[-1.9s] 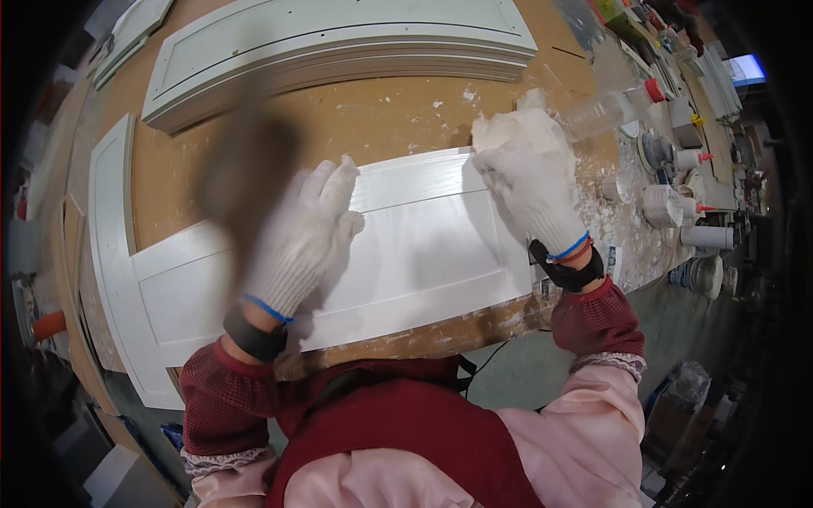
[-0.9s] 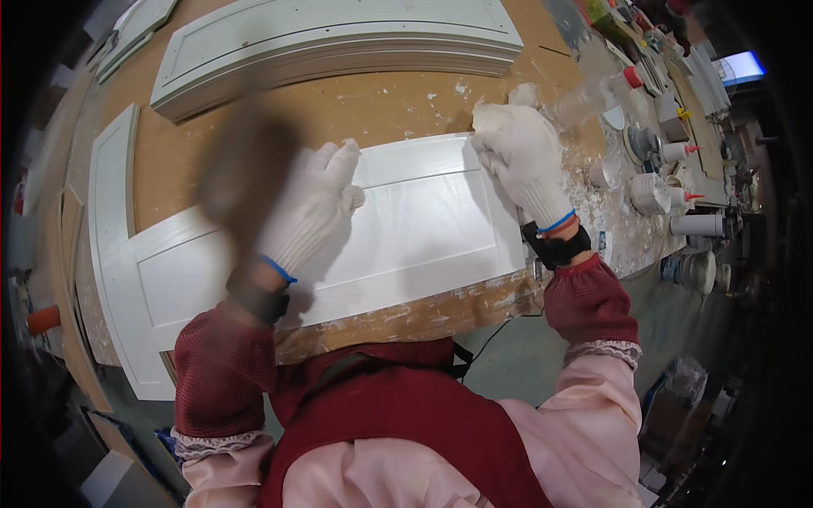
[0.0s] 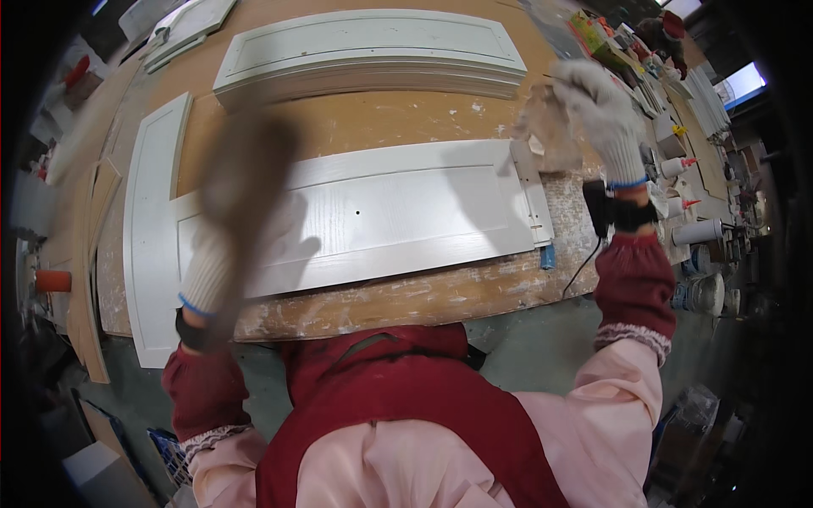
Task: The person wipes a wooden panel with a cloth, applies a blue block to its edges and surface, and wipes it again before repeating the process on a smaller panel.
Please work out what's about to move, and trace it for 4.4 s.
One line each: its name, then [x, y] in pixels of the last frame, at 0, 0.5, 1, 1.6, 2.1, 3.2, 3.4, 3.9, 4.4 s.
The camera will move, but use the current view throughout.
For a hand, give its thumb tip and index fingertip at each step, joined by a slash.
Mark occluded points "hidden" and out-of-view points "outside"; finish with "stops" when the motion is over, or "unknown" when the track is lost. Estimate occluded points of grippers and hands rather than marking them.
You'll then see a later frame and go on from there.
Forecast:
off-white cloth: [549, 130] [378, 70] [378, 70] [378, 70] [385, 66] [317, 316] [343, 336] [387, 341] [312, 344]
white wooden panel: [358, 216] [358, 216] [358, 216] [356, 261] [402, 217] [406, 227] [406, 227] [315, 249] [284, 258]
left hand: [288, 208]/[270, 163] [134, 321]/[146, 313] [173, 306]/[168, 284] [191, 339]/[202, 333] [253, 307]/[268, 318] [216, 225]/[239, 165] [311, 243]/[326, 212] [249, 302]/[267, 313] [268, 289]/[291, 284]
right hand: [557, 86]/[553, 68] [482, 82]/[467, 55] [497, 282]/[490, 292] [484, 257]/[470, 279] [460, 89]/[469, 68] [272, 253]/[216, 172] [330, 293]/[311, 174] [380, 304]/[369, 261] [318, 318]/[307, 294]

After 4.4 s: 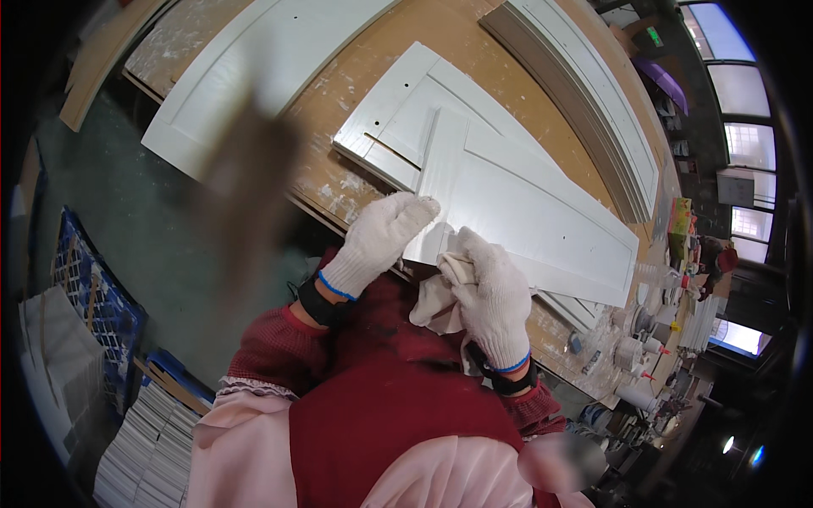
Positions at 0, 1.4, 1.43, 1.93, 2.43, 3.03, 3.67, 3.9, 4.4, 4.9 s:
off-white cloth: [440, 292] [438, 291] [437, 292] [439, 295] [444, 279] [439, 312] [448, 356] [447, 355] [561, 343] [389, 213]
white wooden panel: [540, 222] [528, 212] [528, 212] [529, 218] [534, 221] [533, 225] [548, 232] [555, 236] stops
left hand: [432, 205]/[426, 211] [434, 204]/[427, 213] [433, 203]/[428, 213] [437, 206]/[429, 211] [430, 201]/[427, 217] [427, 199]/[426, 208] [416, 199]/[418, 197] [390, 231]/[422, 196] [399, 227]/[402, 199] [407, 218]/[409, 195]
right hand: [444, 268]/[452, 239] [445, 238]/[443, 223] [445, 245]/[442, 230] [449, 246]/[447, 237] [444, 235]/[441, 224] [439, 259]/[437, 251] [456, 347]/[447, 338] [451, 335]/[448, 325] [634, 293]/[606, 274] [430, 246]/[421, 207]

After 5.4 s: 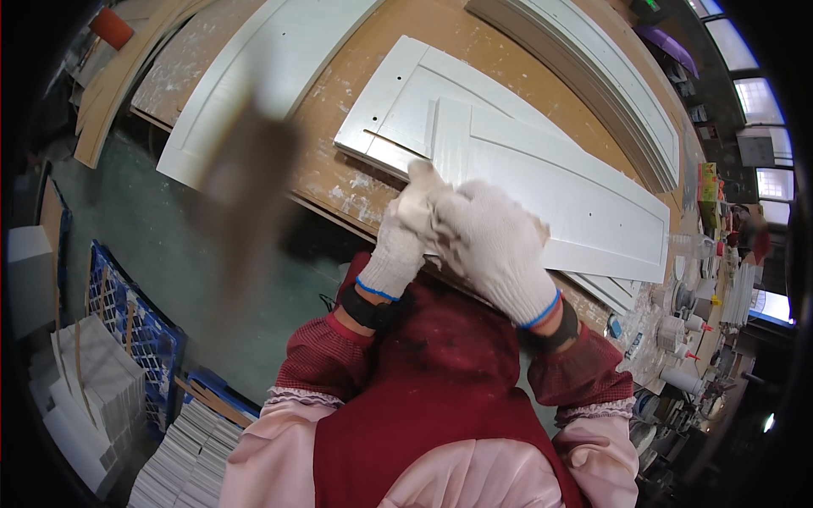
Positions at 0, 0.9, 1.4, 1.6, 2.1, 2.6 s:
off-white cloth: [427, 206] [421, 159] [509, 69] stops
white wooden panel: [565, 203] [569, 213] [566, 223] [550, 221] [556, 225] [565, 229]
small blue block: [614, 326] [614, 326] [614, 326] [614, 326] [614, 326] [620, 345]
left hand: [423, 191]/[427, 186] [426, 190]/[432, 199] [425, 202]/[446, 215] [413, 203]/[431, 210] [407, 254]/[412, 209] [419, 252]/[436, 240]
right hand: [441, 234]/[446, 229] [440, 198]/[446, 179] [579, 55]/[596, 22] [635, 239]/[634, 212] [605, 338]/[617, 332] [608, 347]/[621, 332]

